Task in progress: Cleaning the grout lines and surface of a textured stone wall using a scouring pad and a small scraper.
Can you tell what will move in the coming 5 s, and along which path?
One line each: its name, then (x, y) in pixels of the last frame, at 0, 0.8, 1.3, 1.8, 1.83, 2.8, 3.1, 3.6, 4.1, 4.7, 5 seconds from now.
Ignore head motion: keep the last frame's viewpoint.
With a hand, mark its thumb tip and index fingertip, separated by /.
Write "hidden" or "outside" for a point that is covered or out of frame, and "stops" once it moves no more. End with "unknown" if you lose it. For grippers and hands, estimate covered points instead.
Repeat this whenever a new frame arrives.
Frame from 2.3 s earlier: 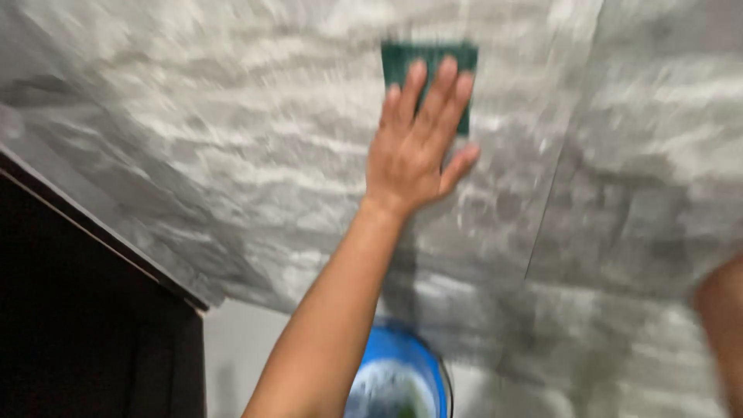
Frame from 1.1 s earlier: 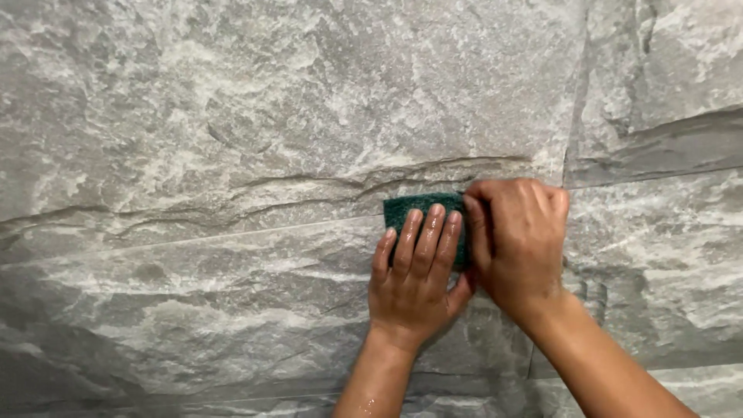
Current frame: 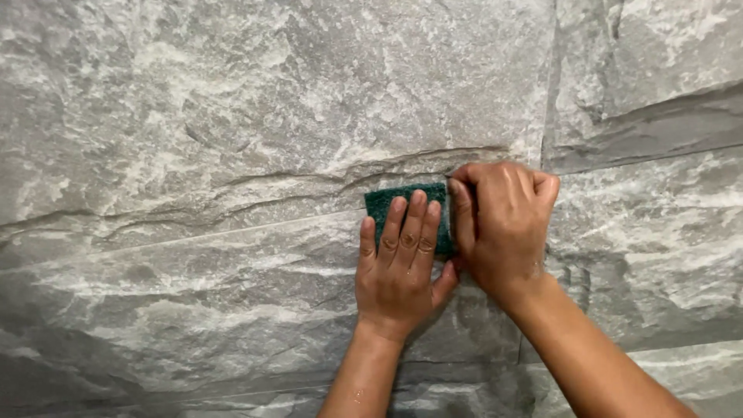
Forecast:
green scouring pad: (409, 222) (406, 220) (406, 224) (403, 223) (404, 224) (407, 199) (363, 209) (360, 209) (355, 212) (329, 228) (323, 226)
small metal scraper blade: (449, 179) (451, 176) (460, 174) (451, 177) (450, 179) hidden hidden hidden (540, 154) hidden hidden
left hand: (451, 255)/(434, 205) (451, 254)/(430, 203) (451, 255)/(431, 204) (449, 256)/(429, 205) (449, 256)/(429, 206) (492, 232)/(426, 178) (463, 224)/(379, 186) (434, 224)/(356, 186) (428, 216)/(348, 192) (387, 234)/(322, 210) (386, 222)/(317, 204)
right hand: (458, 173)/(466, 175) (460, 175)/(467, 177) (458, 176)/(467, 178) (456, 177)/(465, 178) (456, 178)/(465, 179) (593, 133)/(606, 144) (583, 140)/(597, 146) (571, 147)/(582, 148) (546, 159)/(561, 162) (375, 209)/(352, 184) (357, 188)/(364, 181)

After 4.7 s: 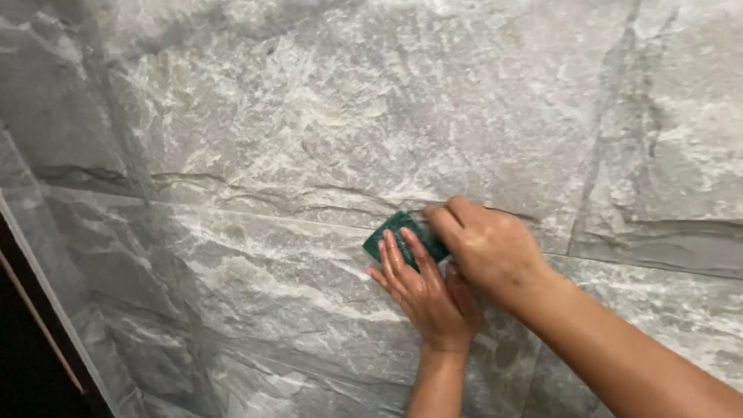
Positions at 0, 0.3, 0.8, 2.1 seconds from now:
green scouring pad: (406, 244) (401, 241) (401, 244) (379, 237)
left hand: (451, 261)/(404, 229) (453, 252)/(402, 223) (467, 257)/(401, 229) (426, 242)/(386, 212)
right hand: (447, 238)/(434, 215) (437, 219)/(443, 215) (441, 225)/(441, 218) (617, 269)/(627, 261)

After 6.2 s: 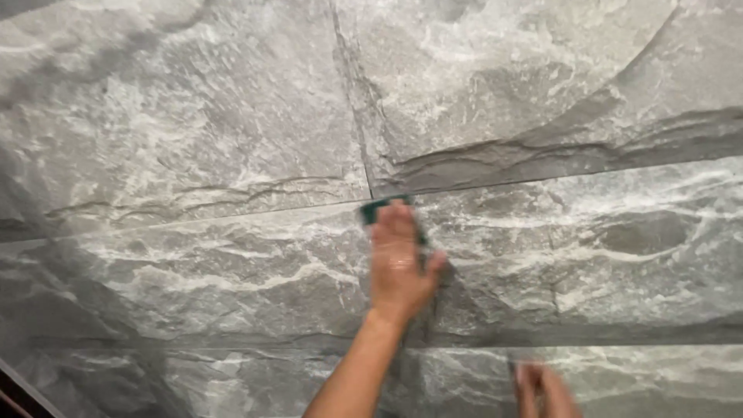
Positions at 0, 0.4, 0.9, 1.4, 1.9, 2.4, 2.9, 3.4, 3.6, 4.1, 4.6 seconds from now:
green scouring pad: (391, 222) (404, 234) (395, 240) stops
small metal scraper blade: (513, 370) (502, 228) (470, 223) (467, 219) (469, 218) (468, 221) (468, 220) (463, 227) (468, 225) (468, 215) (447, 228)
left hand: (448, 256)/(408, 209) (442, 261)/(428, 218) (439, 274)/(415, 229) (441, 276)/(414, 229) (443, 280)/(415, 230) stops
right hand: (522, 341)/(527, 337) (511, 231)/(515, 226) (475, 222)/(481, 218) (474, 221)/(481, 220) (470, 224)/(477, 222) (473, 225)/(479, 225) (470, 226)/(477, 227) (471, 225)/(478, 226) (471, 224)/(478, 222) (470, 221)/(477, 219) (456, 229)/(461, 224)

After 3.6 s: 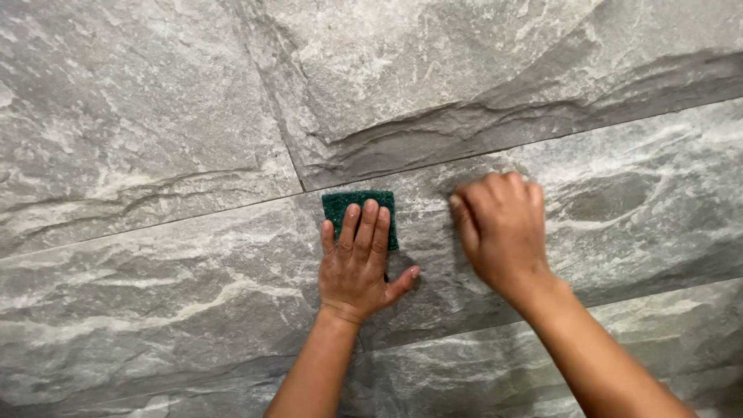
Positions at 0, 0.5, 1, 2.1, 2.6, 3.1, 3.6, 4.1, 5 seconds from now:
green scouring pad: (359, 221) (362, 219) (362, 218) (364, 218) (364, 217) (362, 219) (362, 219) (366, 222) (417, 216)
small metal scraper blade: (448, 197) (447, 185) (424, 203) (428, 195) (428, 198) (422, 200) (421, 201) (439, 205) (515, 189)
left hand: (417, 265)/(384, 210) (420, 265)/(388, 210) (419, 265)/(387, 209) (420, 264)/(389, 207) (422, 263)/(391, 208) (419, 263)/(386, 208) (419, 263)/(386, 209) (419, 265)/(392, 211) (461, 261)/(436, 206)
right hand: (453, 196)/(459, 193) (451, 192)/(457, 189) (436, 203)/(439, 197) (438, 201)/(438, 195) (441, 201)/(441, 198) (449, 211)/(438, 200) (443, 214)/(429, 198) (456, 203)/(452, 192) (517, 194)/(521, 190)

